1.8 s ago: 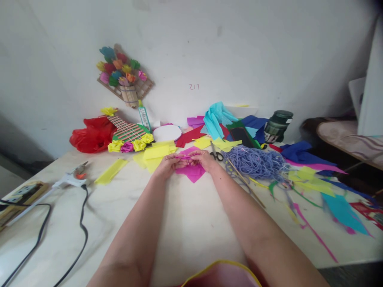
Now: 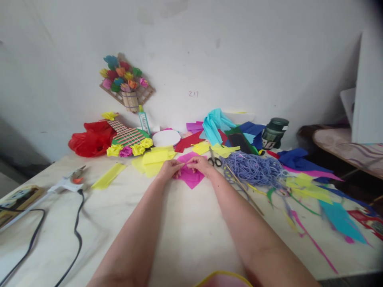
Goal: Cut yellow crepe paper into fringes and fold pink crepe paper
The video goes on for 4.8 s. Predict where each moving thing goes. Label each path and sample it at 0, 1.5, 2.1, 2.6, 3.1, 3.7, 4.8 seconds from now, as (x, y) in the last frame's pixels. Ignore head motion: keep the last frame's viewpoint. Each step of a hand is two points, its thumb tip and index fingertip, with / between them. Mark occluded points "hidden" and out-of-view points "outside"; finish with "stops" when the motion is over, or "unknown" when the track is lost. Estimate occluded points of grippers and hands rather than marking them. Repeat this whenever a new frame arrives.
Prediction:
right hand: (186, 166)/(187, 164) (190, 156)/(193, 160) (189, 157)/(191, 161) (184, 158)/(185, 160) (191, 156)/(192, 157) (191, 156)/(192, 157) (183, 162)/(186, 163)

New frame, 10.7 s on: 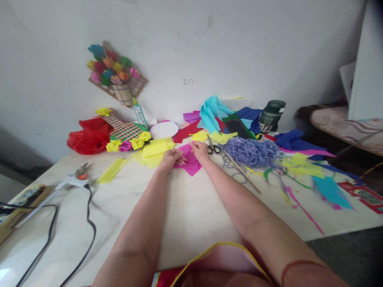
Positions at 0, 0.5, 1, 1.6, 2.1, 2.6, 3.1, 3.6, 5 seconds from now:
pink crepe paper piece: (185, 148) (184, 150) (184, 149) (184, 148) (183, 149) (177, 149) (175, 146) (170, 145) (163, 153)
left hand: (184, 153)/(182, 155) (184, 153)/(182, 154) (185, 152)/(183, 154) (185, 151)/(183, 156) (183, 150)/(180, 155) (170, 143)/(173, 150) (178, 146)/(177, 150) (171, 144)/(172, 148) (178, 153)/(172, 148)
right hand: (191, 142)/(193, 150) (184, 146)/(188, 147) (185, 145)/(188, 150) (187, 143)/(191, 149) (185, 146)/(187, 150) (184, 147)/(187, 150) (183, 147)/(184, 149) (183, 147)/(184, 152) (192, 149)/(190, 151)

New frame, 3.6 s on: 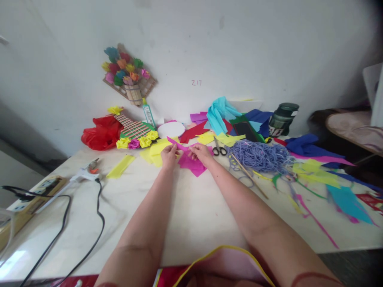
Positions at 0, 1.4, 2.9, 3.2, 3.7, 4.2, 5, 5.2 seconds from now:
pink crepe paper piece: (178, 144) (170, 152) (164, 153) stops
pink crepe paper piece: (195, 162) (195, 162) (195, 160) (195, 159) (192, 153) (190, 151) (188, 159) (190, 160)
left hand: (177, 144)/(178, 148) (184, 153)/(178, 148) (188, 160)/(191, 156) (189, 160)/(190, 156) (190, 159)/(191, 159) (177, 143)/(179, 142) (186, 151)/(184, 151) (186, 152)/(184, 153)
right hand: (190, 148)/(190, 152) (198, 150)/(196, 152) (195, 158)/(194, 155) (196, 157)/(194, 156) (197, 144)/(196, 144) (199, 145)/(199, 144) (195, 146)/(196, 149) (194, 151)/(196, 150)

